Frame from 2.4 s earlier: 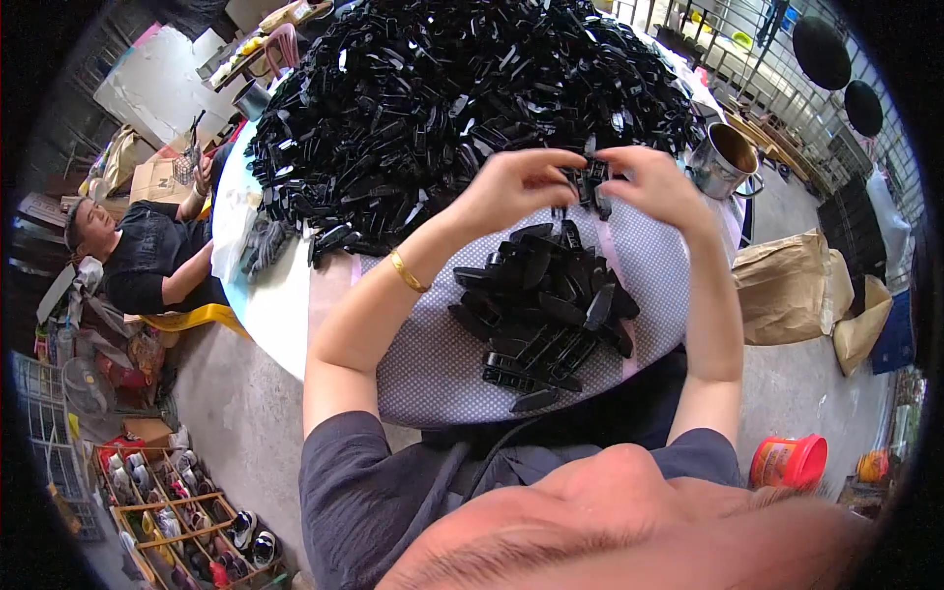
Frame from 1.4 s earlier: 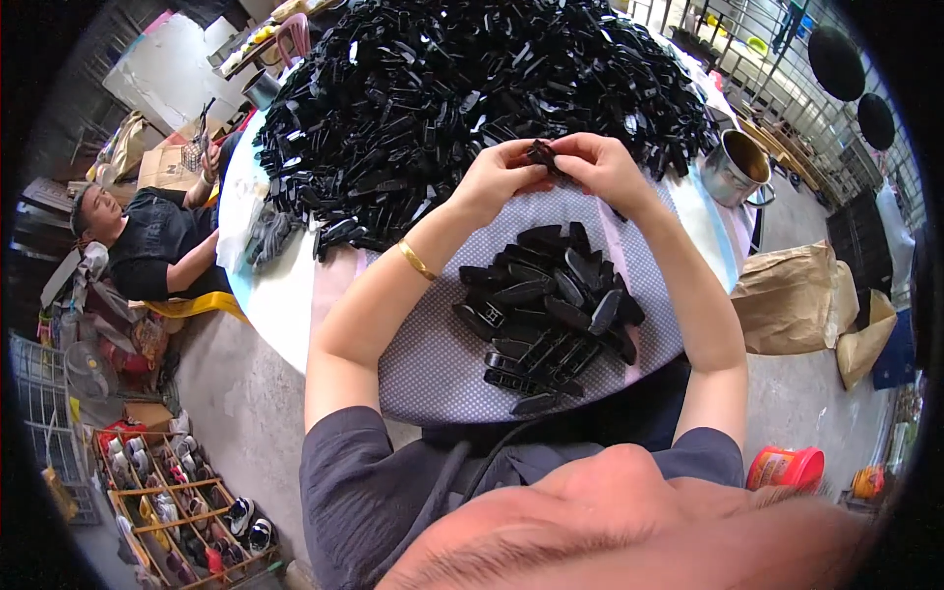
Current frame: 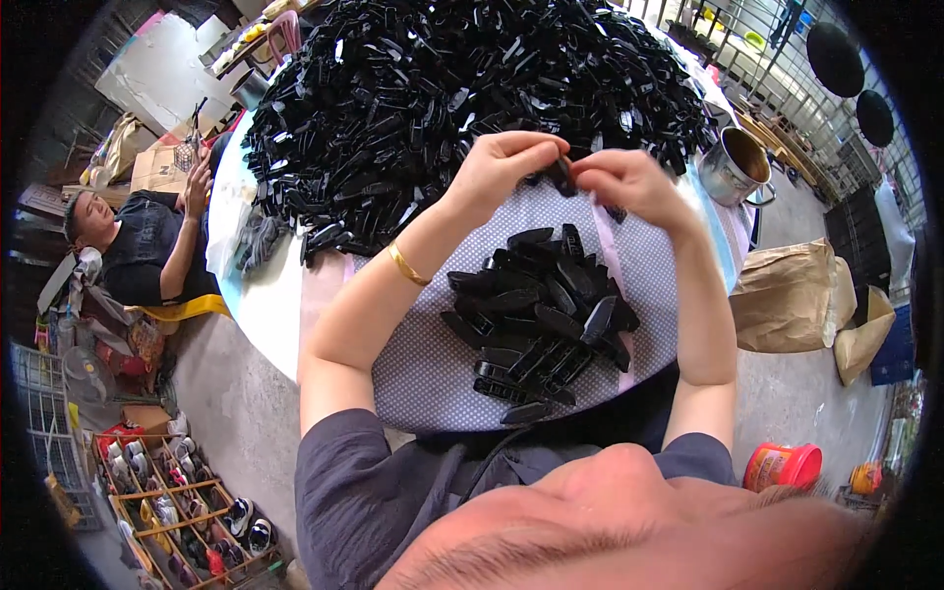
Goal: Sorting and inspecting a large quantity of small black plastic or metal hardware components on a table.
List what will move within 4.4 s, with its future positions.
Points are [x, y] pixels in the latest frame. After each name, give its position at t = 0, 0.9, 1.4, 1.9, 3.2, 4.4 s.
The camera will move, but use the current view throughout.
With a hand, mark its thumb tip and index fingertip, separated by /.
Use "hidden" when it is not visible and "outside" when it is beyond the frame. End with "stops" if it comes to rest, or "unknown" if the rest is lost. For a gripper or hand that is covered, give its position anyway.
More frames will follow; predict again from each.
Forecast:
black plastic clip: hidden hidden [574, 160] [556, 149] [568, 164] [582, 210]
left hand: [550, 153]/[562, 149] [587, 203]/[583, 167] [566, 169]/[563, 156] [558, 164]/[558, 139] [561, 156]/[574, 144] [563, 183]/[558, 176]
right hand: [579, 181]/[569, 174] [661, 135]/[665, 125] [584, 200]/[574, 176] [577, 199]/[595, 182] [564, 182]/[568, 166] [591, 198]/[592, 169]

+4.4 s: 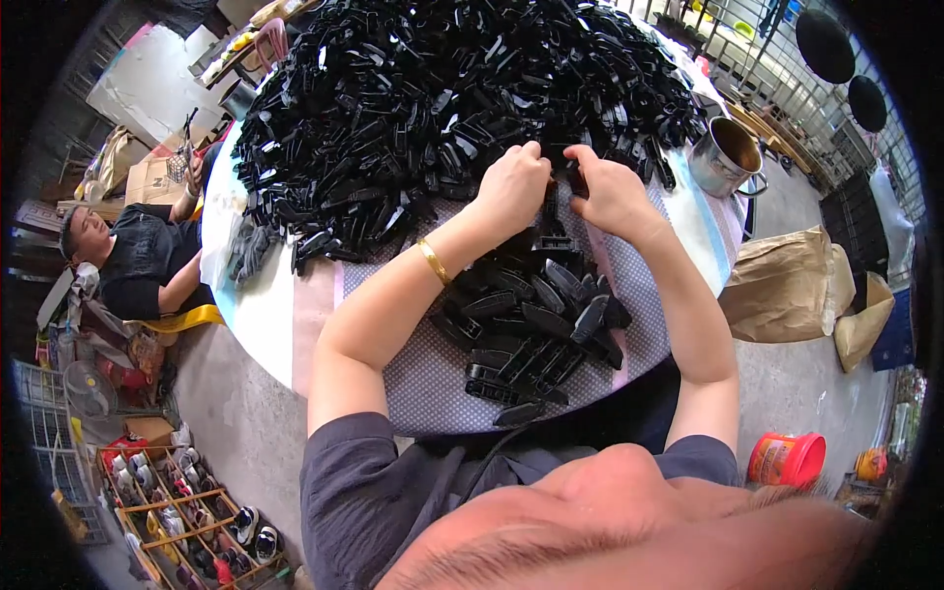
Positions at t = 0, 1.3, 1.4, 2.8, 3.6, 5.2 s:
black plastic clip: [572, 176] [553, 151] [552, 151] [559, 161] [550, 150] [510, 221]
left hand: [545, 182]/[540, 175] [536, 161]/[548, 138] [536, 161]/[548, 138] [545, 146]/[548, 142] [547, 167]/[558, 132] [545, 157]/[551, 137]
right hand: [575, 195]/[574, 166] [561, 173]/[558, 146] [562, 173]/[560, 146] [551, 175]/[559, 154] [547, 192]/[543, 160] [571, 143]/[561, 132]

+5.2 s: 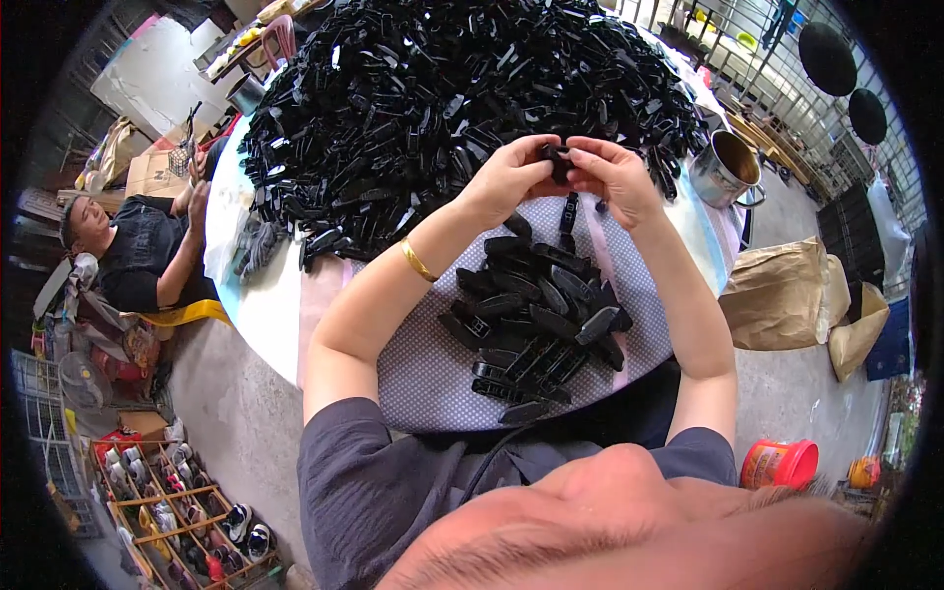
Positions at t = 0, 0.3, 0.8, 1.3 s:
left hand: [553, 165]/[558, 145] [547, 165]/[556, 144] [547, 155]/[555, 137] [544, 145]/[558, 140]
right hand: [578, 152]/[568, 140] [571, 158]/[564, 156] [565, 160]/[567, 151] [554, 180]/[555, 169]

